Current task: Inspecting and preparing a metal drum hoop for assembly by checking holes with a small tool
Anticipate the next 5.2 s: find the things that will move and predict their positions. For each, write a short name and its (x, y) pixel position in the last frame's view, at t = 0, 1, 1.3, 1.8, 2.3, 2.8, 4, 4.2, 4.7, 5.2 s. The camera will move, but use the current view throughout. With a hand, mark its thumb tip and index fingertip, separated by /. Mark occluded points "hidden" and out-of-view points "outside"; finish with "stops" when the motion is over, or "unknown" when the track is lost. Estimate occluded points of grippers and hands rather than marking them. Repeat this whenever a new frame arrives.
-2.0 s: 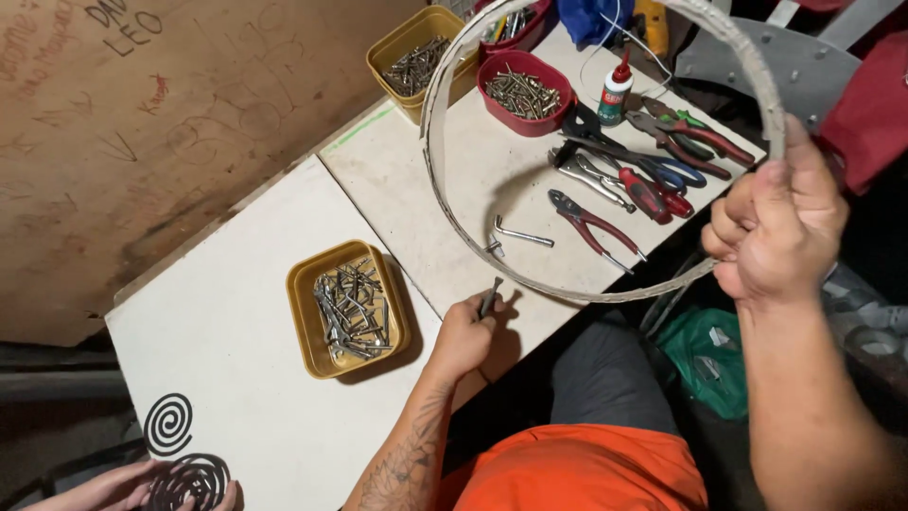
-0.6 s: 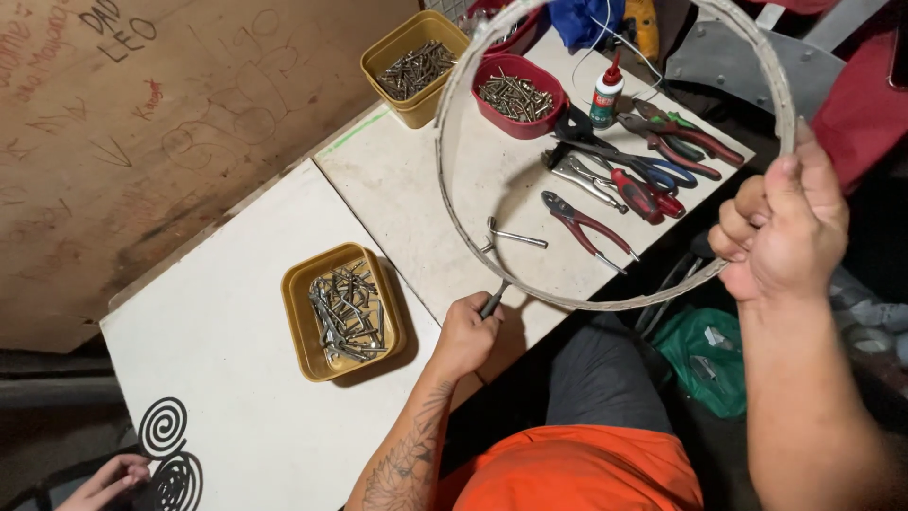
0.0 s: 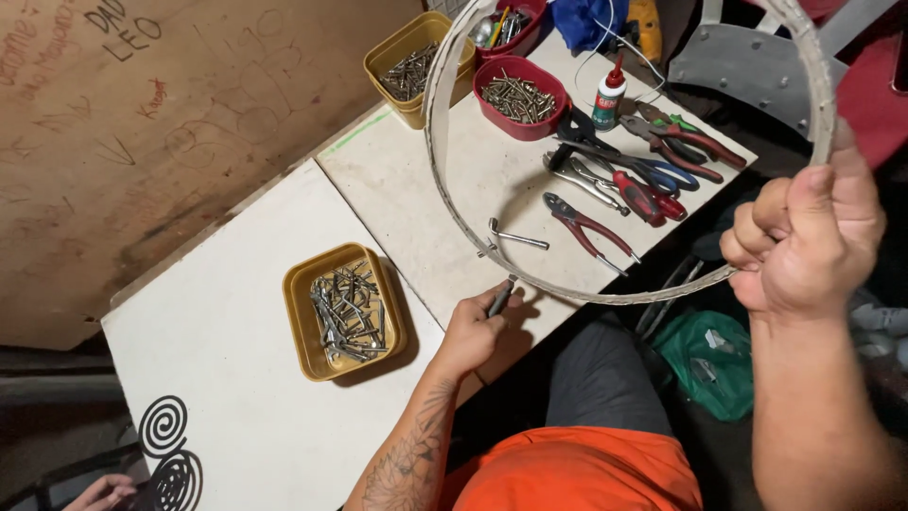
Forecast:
metal drum hoop: (630, 125) (607, 142) (617, 139) (627, 130) (622, 137) (619, 138) (600, 186) (611, 170) (616, 161) (607, 158)
small dark metal punch tool: (501, 297) (500, 295) (500, 301) (505, 302) (509, 301) (508, 296) (492, 337) (500, 333) (507, 325) (509, 320)
left hand: (500, 323)/(522, 302) (500, 311)/(511, 315) (497, 319)/(505, 323) (509, 327)/(523, 318) (512, 326)/(529, 312) (511, 312)/(518, 317) (498, 365)/(510, 359) (501, 363)/(517, 358) (509, 350)/(527, 345) (516, 331)/(511, 347)
right hand: (816, 166)/(831, 116) (791, 200)/(809, 147) (792, 171)/(808, 130) (810, 173)/(824, 125) (801, 176)/(816, 127) (797, 190)/(814, 143) (730, 197)/(729, 191) (760, 191)/(753, 172) (778, 194)/(769, 169) (777, 211)/(784, 164)

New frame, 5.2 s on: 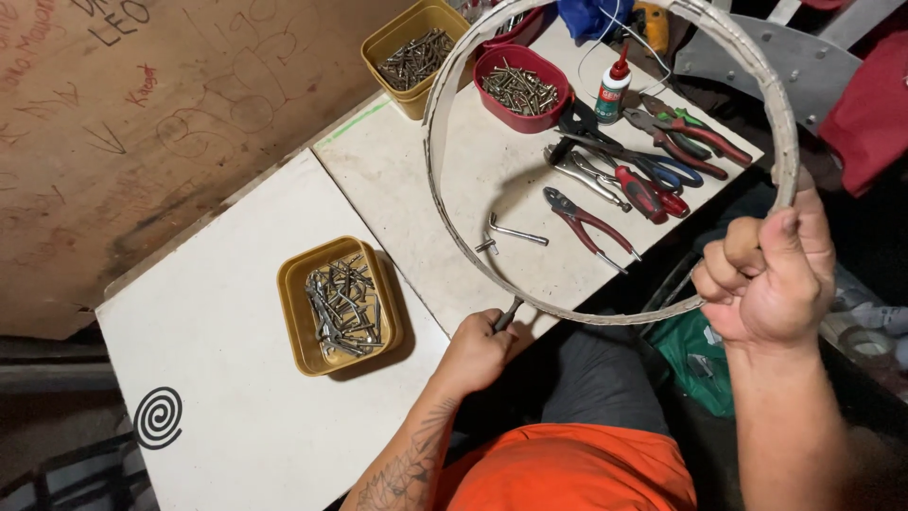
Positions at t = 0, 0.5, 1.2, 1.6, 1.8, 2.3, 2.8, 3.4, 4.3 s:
metal drum hoop: (610, 153) (620, 151) (630, 145) (629, 141) (621, 141) (580, 153) (598, 175) (613, 164) (622, 158)
small dark metal punch tool: (506, 317) (508, 318) (527, 323) (526, 313) (518, 313) (481, 311) (465, 311) (494, 319) (495, 318)
left hand: (514, 328)/(508, 344) (506, 338)/(518, 342) (524, 355)/(550, 337) (536, 327)/(533, 338) (521, 331)/(528, 337) (485, 327)/(481, 337) (461, 333)/(472, 335) (496, 345)/(511, 340) (492, 338)/(502, 340)
right hand: (785, 212)/(795, 163) (790, 180)/(786, 170) (805, 186)/(808, 163) (791, 195)/(787, 166) (779, 191)/(772, 172) (746, 182)/(716, 166) (758, 182)/(731, 169) (795, 185)/(763, 167) (808, 170)/(777, 160)

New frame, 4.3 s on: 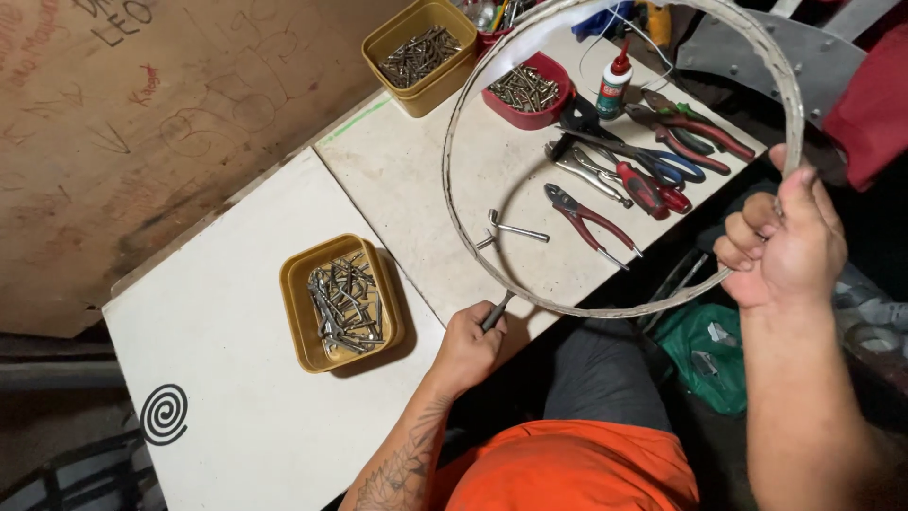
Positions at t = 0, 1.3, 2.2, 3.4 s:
metal drum hoop: (621, 153) (625, 143) (647, 141) (616, 156)
small dark metal punch tool: (495, 314) (517, 309) (521, 313) (510, 312)
left hand: (492, 334)/(502, 336) (520, 329)/(521, 337) (525, 337)/(534, 334) (514, 334)/(522, 335)
right hand: (807, 164)/(777, 154) (809, 196)/(779, 164) (820, 181)/(789, 163) (753, 194)/(732, 171)

